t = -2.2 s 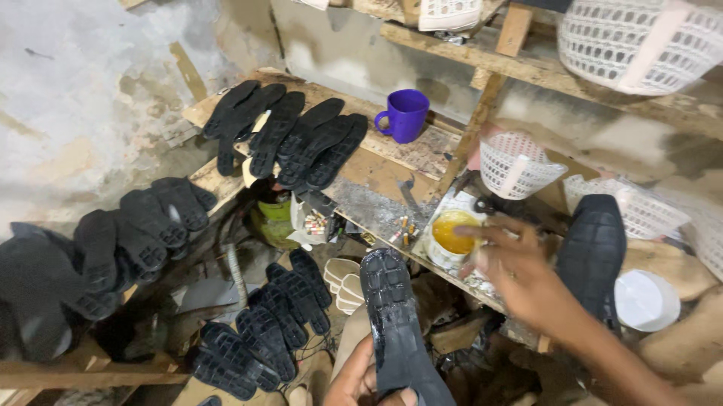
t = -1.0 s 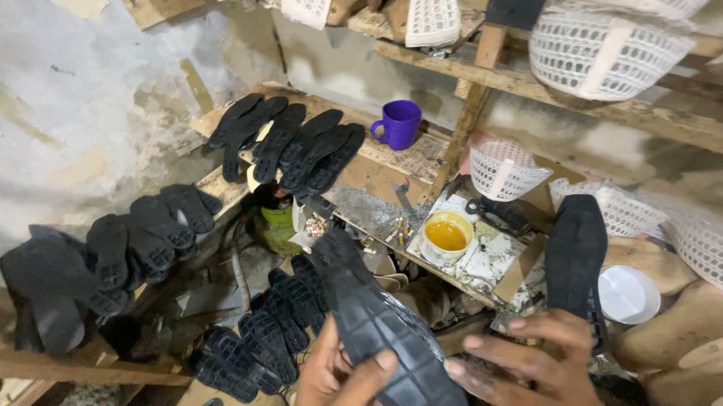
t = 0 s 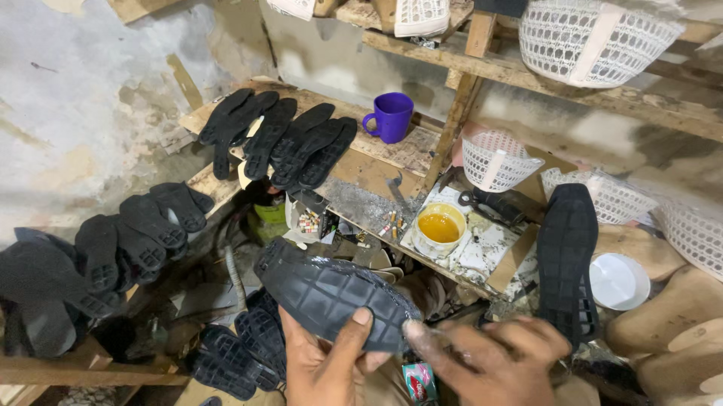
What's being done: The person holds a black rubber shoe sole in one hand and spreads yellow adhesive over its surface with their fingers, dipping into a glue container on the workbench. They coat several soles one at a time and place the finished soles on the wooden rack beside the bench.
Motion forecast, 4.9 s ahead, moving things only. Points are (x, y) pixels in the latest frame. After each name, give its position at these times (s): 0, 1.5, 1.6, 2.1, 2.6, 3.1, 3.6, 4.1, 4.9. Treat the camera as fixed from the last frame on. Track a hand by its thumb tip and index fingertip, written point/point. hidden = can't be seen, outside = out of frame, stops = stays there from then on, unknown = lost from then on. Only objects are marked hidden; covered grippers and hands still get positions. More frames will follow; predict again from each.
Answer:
black rubber shoe sole: (333, 295) (400, 305) (402, 295) (395, 310) (438, 347) (391, 338) (444, 346) (413, 326) (375, 330)
left hand: (366, 312)/(313, 268) (392, 287)/(387, 254) (410, 297)/(409, 265) (398, 321)/(384, 263) (426, 367)/(416, 298) (397, 360)/(373, 300) (426, 376)/(419, 291) (412, 332)/(408, 288) (319, 319)/(380, 303)
right hand: (434, 374)/(415, 352) (465, 360)/(467, 306) (459, 345)/(474, 272) (483, 368)/(449, 344) (485, 242)/(444, 216) (453, 225)/(462, 237) (491, 317)/(438, 302) (471, 346)/(429, 342) (388, 358)/(367, 343)

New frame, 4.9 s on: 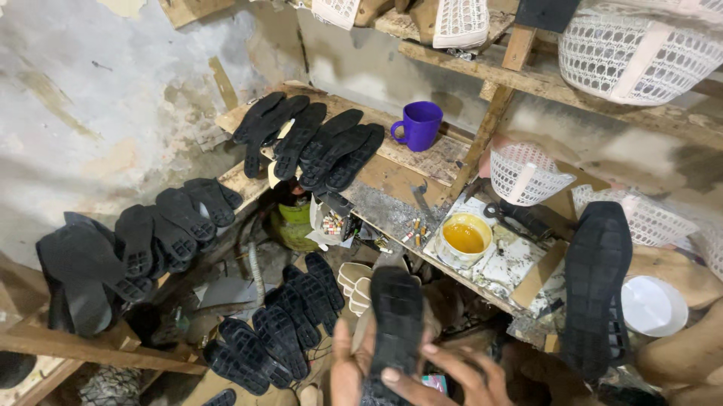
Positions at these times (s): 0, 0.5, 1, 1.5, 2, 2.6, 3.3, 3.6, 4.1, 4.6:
black rubber shoe sole: (394, 336) (332, 288) (345, 186) (363, 174) stops
black rubber shoe sole: (594, 288) (594, 288) (595, 264) (578, 274) (310, 325) (354, 328) (478, 323) (470, 331) (447, 302) (420, 294)
left hand: (339, 320)/(400, 309) (289, 271)/(310, 265) (336, 152)/(344, 168) (433, 282)/(436, 267) (349, 322)/(352, 312) (351, 328)/(349, 313) (438, 340)/(439, 305) (434, 334)/(434, 295) (439, 335)/(399, 285) (440, 340)/(377, 280)
right hand: (407, 365)/(390, 347) (565, 329)/(579, 277) (595, 299)/(600, 274) (665, 276)/(668, 261) (466, 273)/(472, 239) (484, 244)/(488, 247) (498, 361)/(479, 344) (481, 385)/(476, 381) (495, 381)/(487, 365) (481, 365)/(502, 366)

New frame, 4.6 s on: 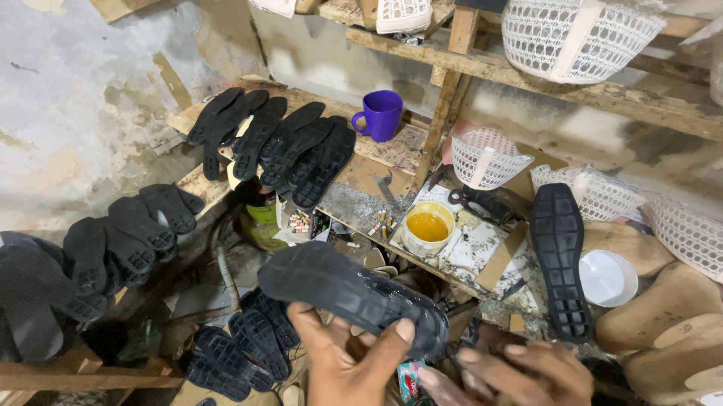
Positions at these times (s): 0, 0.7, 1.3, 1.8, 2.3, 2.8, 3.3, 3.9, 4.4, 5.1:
black rubber shoe sole: (352, 295) (429, 352) (408, 332) (399, 345) (439, 351) (419, 350) (410, 347) (374, 331) (407, 334) (396, 325)
left hand: (402, 332)/(338, 277) (434, 359)/(419, 306) (399, 342)/(385, 296) (406, 385)/(385, 311) (412, 374)/(414, 310) (401, 378)/(405, 311) (399, 385)/(391, 307) (386, 362)/(368, 303) (408, 376)/(408, 315) (408, 371)/(401, 306)
right hand: (443, 353)/(461, 353) (462, 349)/(454, 332) (457, 288)/(464, 233) (444, 221)/(451, 229) (491, 323)/(435, 313) (483, 352)/(451, 345) (441, 325)/(407, 307) (436, 227)/(450, 237) (458, 305)/(420, 305) (463, 330)/(442, 329)

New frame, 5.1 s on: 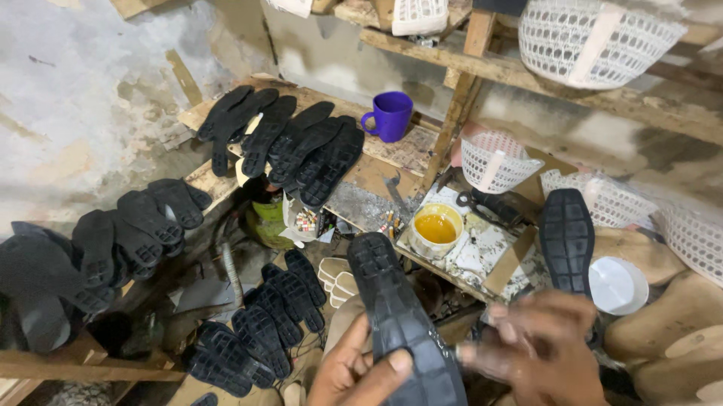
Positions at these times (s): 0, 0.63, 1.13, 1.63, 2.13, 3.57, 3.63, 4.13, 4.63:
black rubber shoe sole: (403, 327) (402, 340) (371, 323) (363, 315) (322, 273) (412, 315) (413, 307) (389, 318) (395, 315)
left hand: (416, 374)/(409, 308) (404, 351)/(389, 291) (397, 349)/(369, 274) (393, 336)/(353, 274) (358, 288)/(312, 245) (411, 302)/(408, 268) (420, 310)/(421, 276) (390, 341)/(378, 285) (398, 345)/(388, 280)
right hand: (472, 334)/(452, 333) (470, 361)/(445, 365) (451, 347)/(447, 356) (447, 371)/(430, 361) (443, 340)/(423, 319) (460, 349)/(468, 285) (458, 339)/(472, 268) (426, 241)/(430, 230) (461, 325)/(431, 303)

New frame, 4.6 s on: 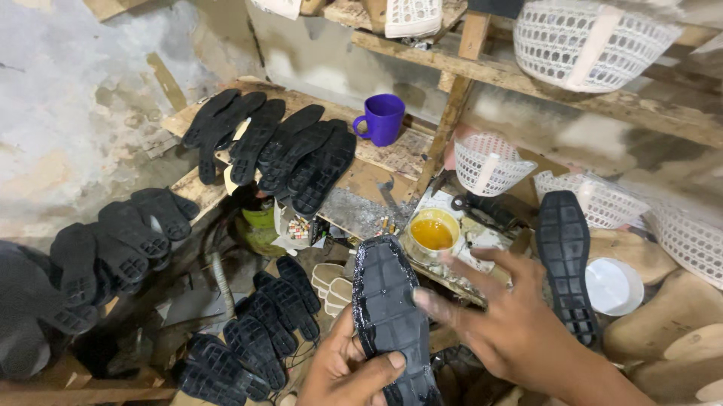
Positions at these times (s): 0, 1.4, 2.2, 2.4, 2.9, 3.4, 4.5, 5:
black rubber shoe sole: (393, 325) (382, 336) (406, 344) (420, 347) (412, 334) (373, 329) (289, 314) (230, 219)
left hand: (397, 357)/(385, 289) (390, 389)/(375, 315) outside/(394, 304) outside/(396, 307) (356, 346)/(405, 308) (304, 316)/(378, 283) (238, 307)/(272, 288) (198, 187)/(215, 191)
right hand: (461, 334)/(430, 313) (425, 239)/(430, 234) (476, 313)/(419, 305) (472, 329)/(416, 334) (477, 326)/(425, 323) outside/(404, 394) (465, 353)/(455, 309) (552, 295)/(572, 265)

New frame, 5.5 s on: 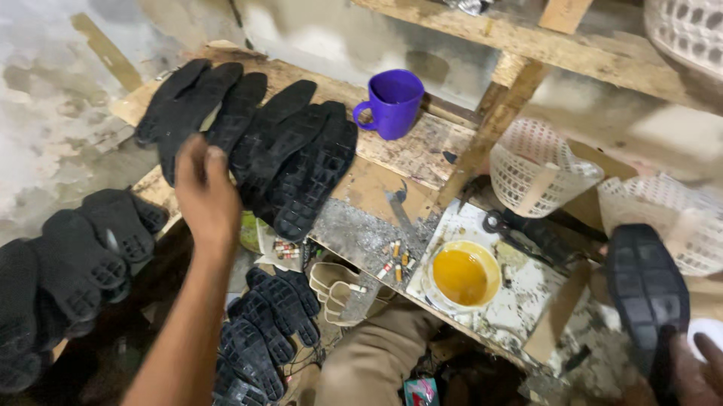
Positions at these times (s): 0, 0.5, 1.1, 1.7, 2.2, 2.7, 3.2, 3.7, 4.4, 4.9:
black rubber shoe sole: (651, 310) (520, 351) outside outside outside outside outside outside outside outside
left hand: (212, 132)/(196, 116) (402, 405)/(403, 349) (349, 391)/(344, 344) (401, 405)/(412, 356) (417, 357)/(436, 332) (416, 383)/(369, 317) outside/(358, 327) outside/(403, 318) outside/(410, 345) (416, 388)/(404, 328)
right hand: (639, 361)/(688, 340) (572, 387)/(637, 319) (472, 252)/(461, 244) outside/(456, 380) outside outside outside outside outside/(512, 361) (461, 297)/(459, 250)

